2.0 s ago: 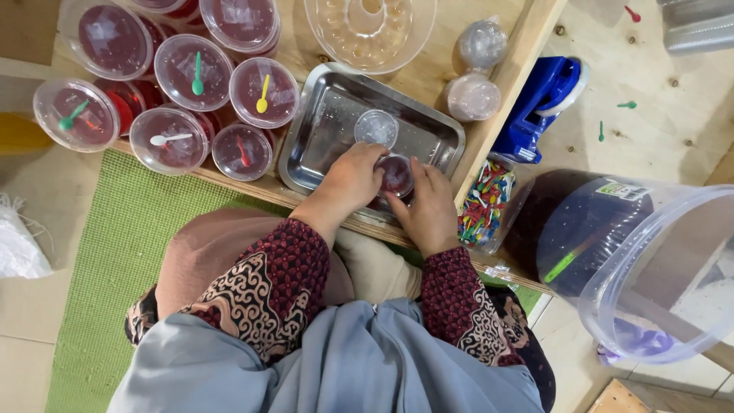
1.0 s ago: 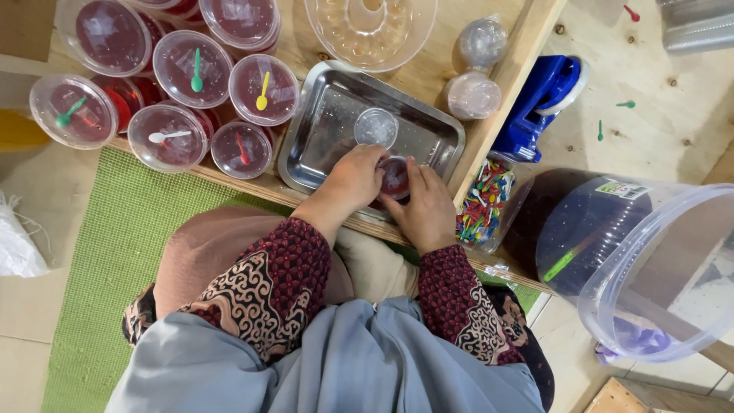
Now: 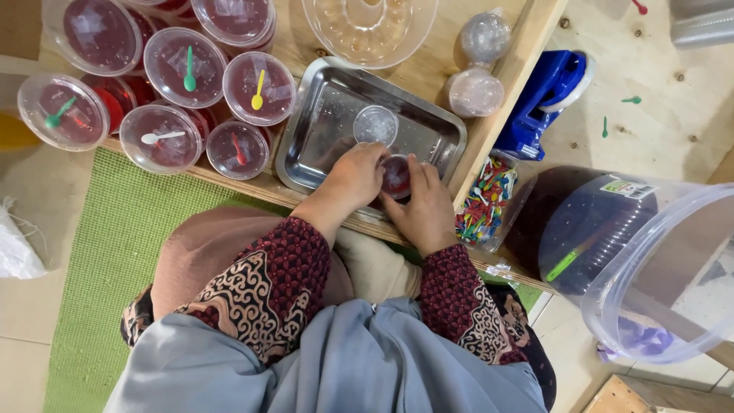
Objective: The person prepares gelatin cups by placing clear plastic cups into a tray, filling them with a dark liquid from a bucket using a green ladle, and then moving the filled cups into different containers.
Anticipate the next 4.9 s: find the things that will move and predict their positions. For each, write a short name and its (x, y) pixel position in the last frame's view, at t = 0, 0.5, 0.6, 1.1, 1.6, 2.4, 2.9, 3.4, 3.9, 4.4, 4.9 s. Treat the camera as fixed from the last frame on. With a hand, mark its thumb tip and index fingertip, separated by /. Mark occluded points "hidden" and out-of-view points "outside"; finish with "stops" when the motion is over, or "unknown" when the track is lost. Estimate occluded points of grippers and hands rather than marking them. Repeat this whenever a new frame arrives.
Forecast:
right hand: (381, 197)/(410, 155) (385, 198)/(410, 156) (385, 199)/(410, 157) (383, 201)/(410, 157) (384, 198)/(413, 155) (396, 146)/(404, 152) (394, 134)/(399, 144) (395, 132)/(402, 144) (397, 131)/(405, 137) (401, 183)/(412, 170) (412, 168)/(405, 166)

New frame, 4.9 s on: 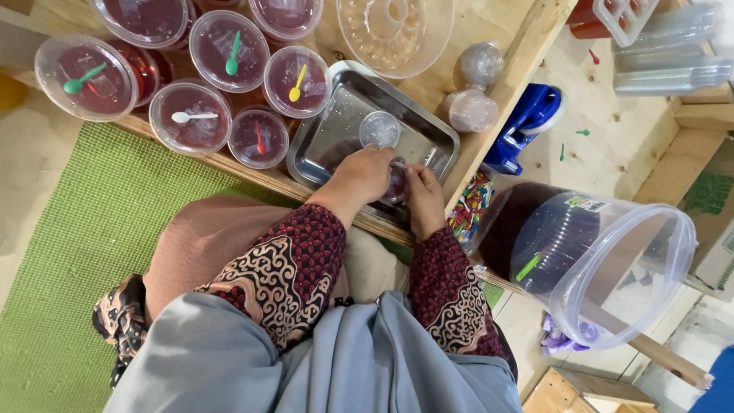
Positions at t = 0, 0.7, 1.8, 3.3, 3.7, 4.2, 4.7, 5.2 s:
small lidded cup of dark red gelatin: (396, 182) (395, 183) hidden (402, 194) (417, 198) (430, 206) (433, 210) (437, 208)
left hand: (386, 166)/(388, 156) (390, 166)/(390, 155) (385, 181)/(385, 160) (392, 194)/(392, 175) (405, 203)/(394, 190) (442, 220)/(437, 185) (454, 210)/(446, 192) (447, 197)/(444, 181)
right hand: (411, 171)/(403, 169) (409, 167)/(404, 167) (399, 136)/(398, 142) (409, 207)/(421, 184) (419, 205)/(431, 185) (455, 201)/(438, 189) (456, 206)/(438, 198) (468, 206)/(446, 188)

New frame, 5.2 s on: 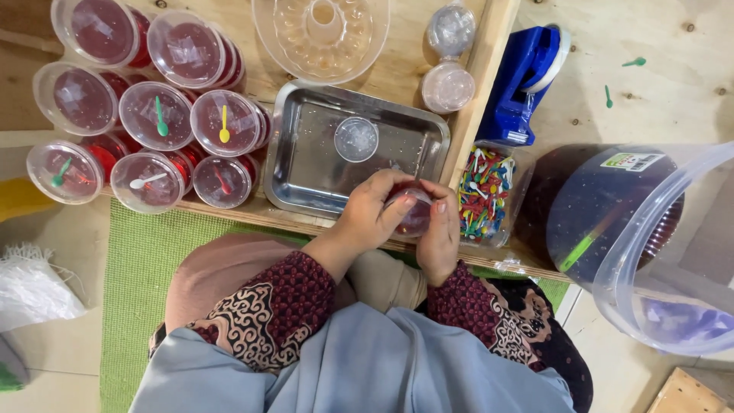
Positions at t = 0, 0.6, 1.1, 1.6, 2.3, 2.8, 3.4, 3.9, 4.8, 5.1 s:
small lidded cup of dark red gelatin: (409, 211) (420, 205) (413, 199) (413, 195) (413, 204) (406, 211) (401, 210) (403, 189) (398, 172) (401, 174)
left hand: (413, 198)/(412, 178) (423, 211)/(416, 170) (403, 185)/(416, 162) (404, 177)/(415, 157) (413, 192)/(422, 170) (418, 195)/(417, 183) (410, 185)/(412, 182) (398, 167)/(402, 166) (369, 151)/(375, 140) (375, 157)/(377, 142)
right hand: (445, 201)/(422, 185) (461, 194)/(433, 177) (401, 214)/(435, 177) (406, 209)/(431, 172) (446, 194)/(431, 180) (428, 201)/(422, 195) (420, 197)/(411, 190) (385, 204)/(403, 170) (382, 205)/(398, 183) (464, 226)/(477, 216)

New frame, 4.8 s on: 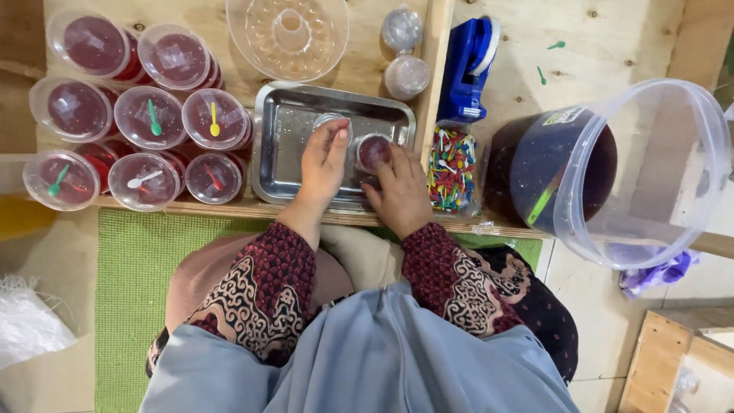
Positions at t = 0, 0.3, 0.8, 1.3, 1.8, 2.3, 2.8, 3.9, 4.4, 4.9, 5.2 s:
left hand: (345, 131)/(349, 123) (351, 137)/(351, 124) (366, 154)/(365, 139) (369, 158)/(367, 142) (371, 161)/(369, 145) (371, 163)/(369, 147) (377, 169)/(374, 150) (378, 182)/(380, 175) stops
right hand: (363, 185)/(376, 160) (440, 192)/(450, 181) (432, 189)/(436, 178) (444, 174)/(448, 164) (431, 179)/(434, 164) (435, 168)/(440, 166) (426, 168)/(430, 169) (411, 173)/(414, 172) stops

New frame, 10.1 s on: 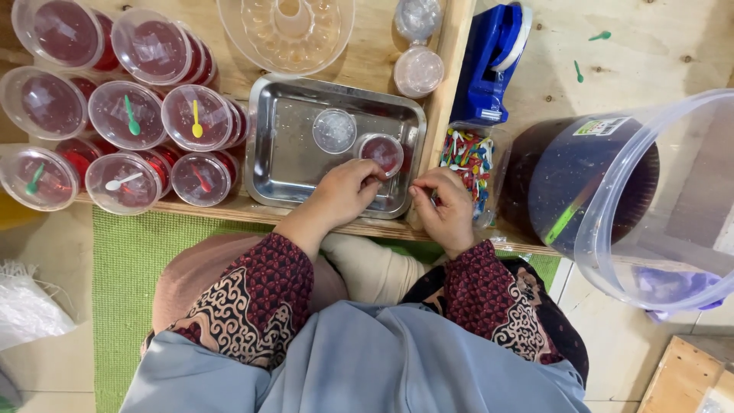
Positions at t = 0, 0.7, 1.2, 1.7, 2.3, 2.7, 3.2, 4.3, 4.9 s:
left hand: (376, 185)/(382, 180) (380, 194)/(382, 183) (384, 198)/(384, 186) (386, 202)/(388, 188) (386, 204)/(388, 188) (386, 206)/(388, 190) (381, 206)/(381, 188) (361, 169)/(363, 158) (368, 181)/(375, 157)
right hand: (411, 187)/(414, 183) (413, 186)/(415, 182) (412, 186)/(416, 183) (414, 185)/(416, 183) (414, 184)/(416, 182) (414, 184)/(416, 182) (412, 185)/(416, 181) (418, 180)/(420, 177) (384, 185)/(386, 161)

